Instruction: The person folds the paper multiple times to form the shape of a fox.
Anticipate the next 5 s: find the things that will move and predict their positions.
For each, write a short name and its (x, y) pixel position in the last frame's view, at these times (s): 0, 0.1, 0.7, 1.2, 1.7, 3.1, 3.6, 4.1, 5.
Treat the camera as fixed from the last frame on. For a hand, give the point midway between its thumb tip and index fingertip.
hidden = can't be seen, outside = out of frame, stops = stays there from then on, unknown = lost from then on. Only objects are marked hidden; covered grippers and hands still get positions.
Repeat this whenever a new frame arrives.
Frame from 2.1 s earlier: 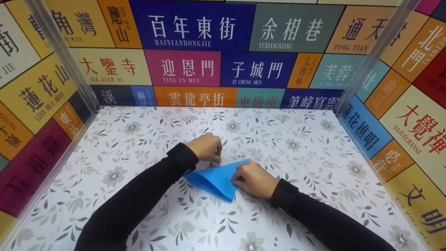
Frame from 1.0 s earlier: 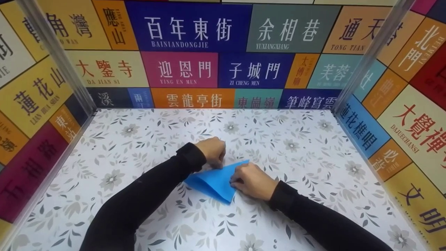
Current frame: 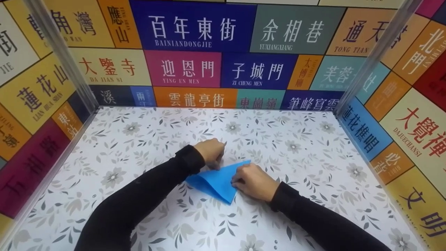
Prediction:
left hand: (222, 163) (220, 164) (216, 165) (213, 165) (209, 167) (195, 172) (188, 173) (184, 174) (188, 172)

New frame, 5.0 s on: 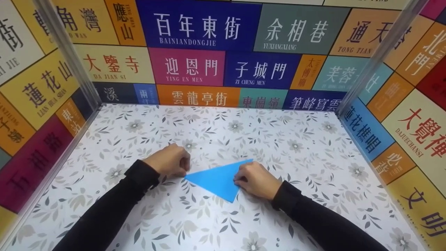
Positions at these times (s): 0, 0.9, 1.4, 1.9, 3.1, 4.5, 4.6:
blue origami paper: (222, 180) (223, 181) (224, 180) (224, 178) (228, 156) stops
left hand: (191, 169) (221, 166) (223, 165) (226, 162) (230, 144) stops
right hand: (239, 179) (239, 179) (239, 179) (239, 177) (240, 136) (235, 144) (236, 144)

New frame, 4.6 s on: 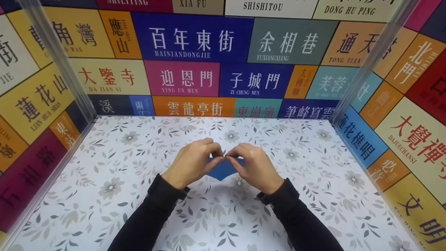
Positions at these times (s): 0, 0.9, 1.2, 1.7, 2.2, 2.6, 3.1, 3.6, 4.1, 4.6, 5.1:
blue origami paper: (222, 168) (221, 168) (218, 164) (215, 159) (211, 155) (209, 152) (205, 149) (210, 152) (216, 158) (220, 164) (223, 166)
left hand: (227, 155) (226, 155) (222, 153) (216, 149) (210, 144) (206, 142) (204, 140) (209, 143) (217, 148) (224, 154) (226, 155)
right hand: (232, 155) (231, 155) (234, 153) (242, 147) (250, 144) (258, 139) (262, 137) (258, 137) (246, 141) (236, 151) (236, 155)

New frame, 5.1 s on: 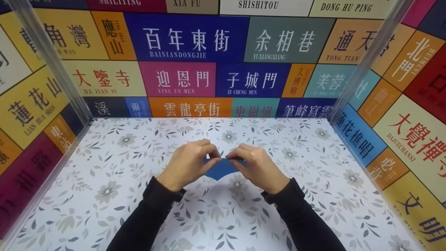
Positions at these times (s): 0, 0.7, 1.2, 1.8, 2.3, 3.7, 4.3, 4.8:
blue origami paper: (220, 168) (222, 169) (223, 169) (222, 169) (224, 166) (243, 154) (241, 157) (237, 159)
left hand: (223, 157) (226, 157) (228, 158) (225, 158) (223, 156) (194, 140) (196, 139) (209, 145)
right hand: (233, 157) (234, 157) (234, 158) (234, 157) (236, 156) (259, 144) (257, 146) (252, 149)

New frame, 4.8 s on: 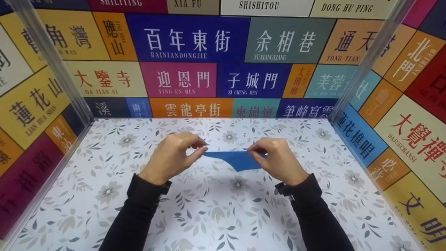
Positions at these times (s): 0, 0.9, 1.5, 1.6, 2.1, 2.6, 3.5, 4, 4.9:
blue origami paper: (238, 160) (228, 169) (225, 171) (224, 171) (222, 174) (222, 177) stops
left hand: (210, 145) (222, 157) (216, 157) (215, 157) (213, 159) (210, 162) (204, 168) (202, 169) (206, 164)
right hand: (253, 149) (242, 157) (247, 153) (248, 153) (248, 155) (246, 157) (245, 161) stops

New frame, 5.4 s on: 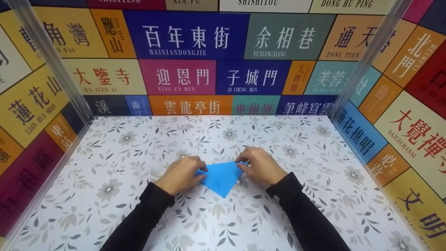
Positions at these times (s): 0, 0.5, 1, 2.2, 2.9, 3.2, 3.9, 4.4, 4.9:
right hand: (241, 161) (238, 165) (231, 172) (226, 191) (226, 190) (226, 189) (226, 187) (227, 185) (226, 182)

